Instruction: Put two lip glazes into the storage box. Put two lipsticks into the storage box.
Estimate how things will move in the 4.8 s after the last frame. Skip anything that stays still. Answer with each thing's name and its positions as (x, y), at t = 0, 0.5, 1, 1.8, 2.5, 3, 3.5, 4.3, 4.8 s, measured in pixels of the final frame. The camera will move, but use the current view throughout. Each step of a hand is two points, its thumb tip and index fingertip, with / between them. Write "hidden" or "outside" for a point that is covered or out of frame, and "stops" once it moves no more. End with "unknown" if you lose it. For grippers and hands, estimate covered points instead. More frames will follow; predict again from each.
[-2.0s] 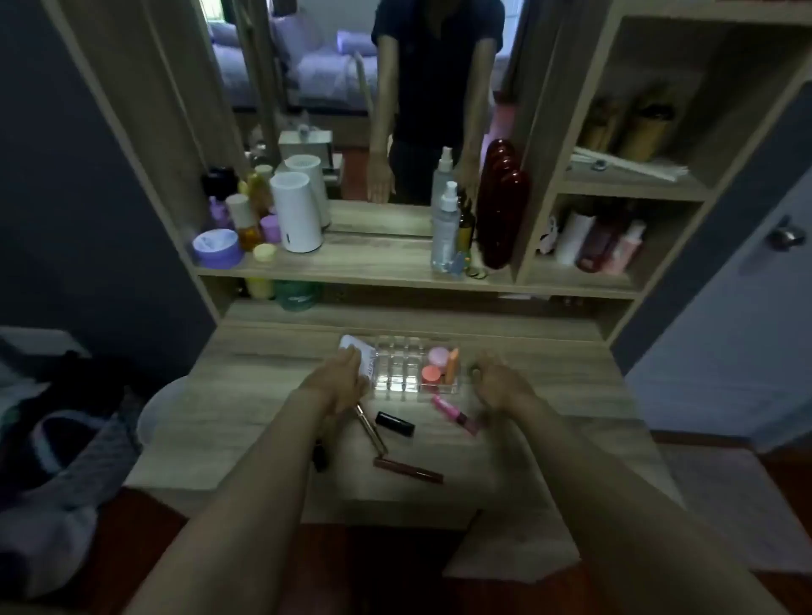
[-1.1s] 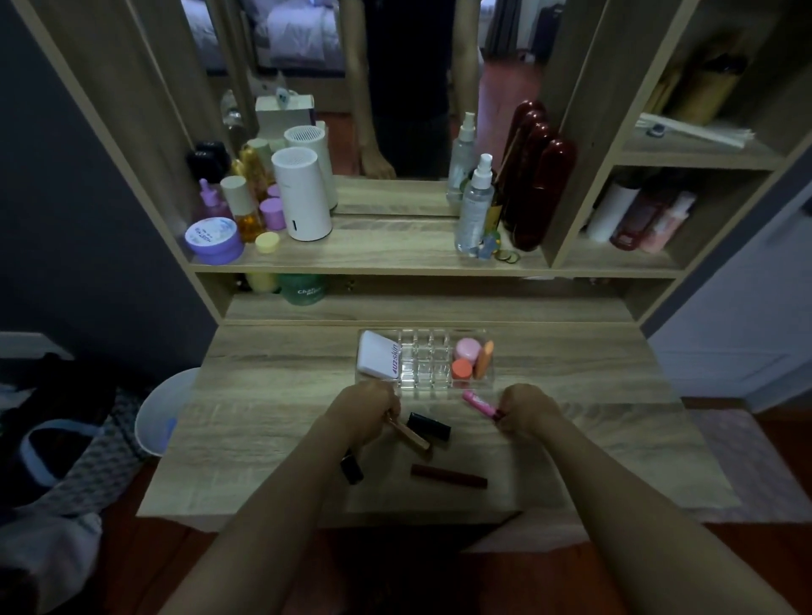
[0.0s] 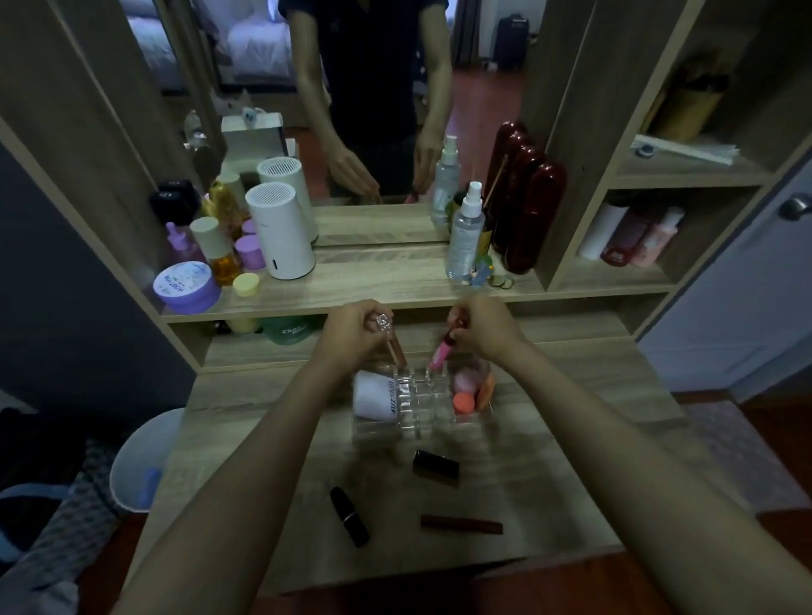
gold lip glaze with silver cap: (393, 345) (400, 358) (405, 364) stops
pink lip glaze: (445, 346) (428, 362) stops
slim reddish-brown lip glaze: (462, 524) (462, 524) (462, 524) (462, 524) (463, 519) (464, 348) (444, 364) stops
black rectangular lipstick: (435, 464) (435, 464) (435, 464) (435, 464) (436, 465) (436, 465) (412, 446) (390, 428) (381, 380)
black bullet-shaped lipstick: (349, 516) (349, 516) (349, 516) (349, 516) (349, 516) (349, 516) (349, 516) (349, 516) (381, 490)
left hand: (386, 336)/(391, 318) (399, 345)/(405, 332) (405, 361)/(412, 347) (378, 374)/(382, 352) (420, 470)/(432, 441) (423, 464)/(429, 448) (406, 444)/(411, 431) (386, 439)/(383, 420) (373, 383)/(371, 364)
right hand: (458, 333)/(452, 327) (433, 346)/(425, 347) (427, 362)/(421, 360) (458, 355)/(452, 344) (493, 510)/(487, 504) (481, 330)/(475, 324) (457, 350)/(448, 350) (448, 345)/(445, 315) unknown

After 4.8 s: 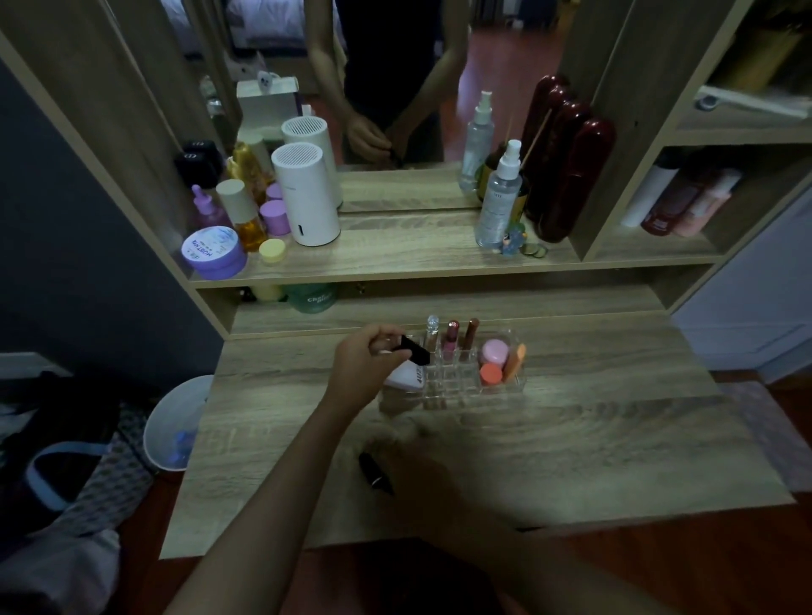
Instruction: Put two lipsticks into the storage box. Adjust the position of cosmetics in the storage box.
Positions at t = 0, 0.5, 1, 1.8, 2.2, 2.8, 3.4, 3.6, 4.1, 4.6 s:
black rectangular lipstick: (410, 349) (427, 346) (429, 354) stops
black bullet-shaped lipstick: (409, 460) (438, 434) (464, 347) (450, 359) stops
left hand: (401, 352)/(399, 332) (426, 348)/(425, 338) (432, 359)/(429, 348) (432, 360)/(435, 351) (429, 346)/(418, 339) (431, 325)/(430, 313) (433, 328)/(431, 320) (432, 326)/(432, 316) (434, 329)/(432, 315) (377, 327)/(374, 318)

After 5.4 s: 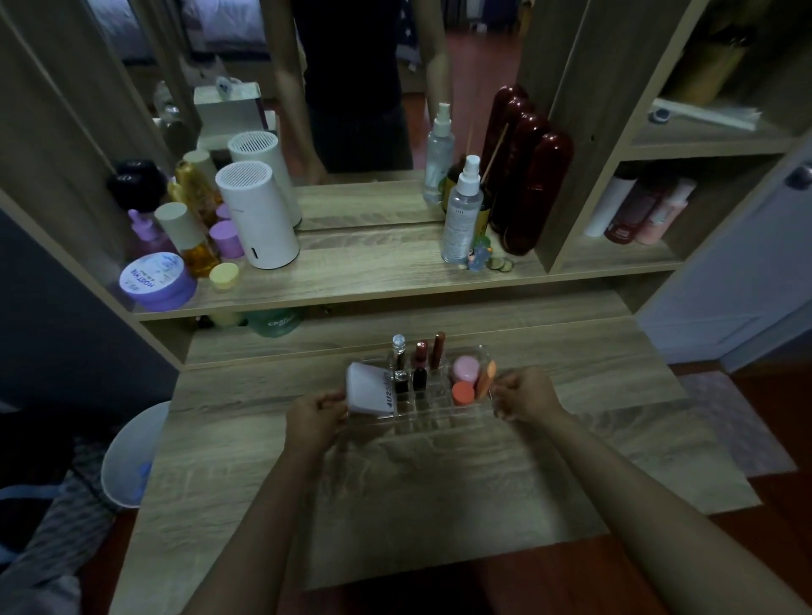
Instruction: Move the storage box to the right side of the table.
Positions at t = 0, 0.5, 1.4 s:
gold lip glaze with silver cap: (398, 353) (419, 348) (542, 336)
pink lip glaze: (420, 354) (442, 350) (575, 332)
slim reddish-brown lip glaze: (436, 350) (457, 347) (575, 333)
black rectangular lipstick: (401, 382) (423, 377) (554, 359)
black bullet-shaped lipstick: (420, 379) (441, 375) (567, 358)
clear plastic storage box: (421, 388) (442, 385) (563, 366)
left hand: (342, 410)/(342, 399) (367, 404)/(365, 393) (482, 388)/(486, 381)
right hand: (496, 391)/(495, 403) (520, 386)/(512, 397) (629, 361)/(629, 373)

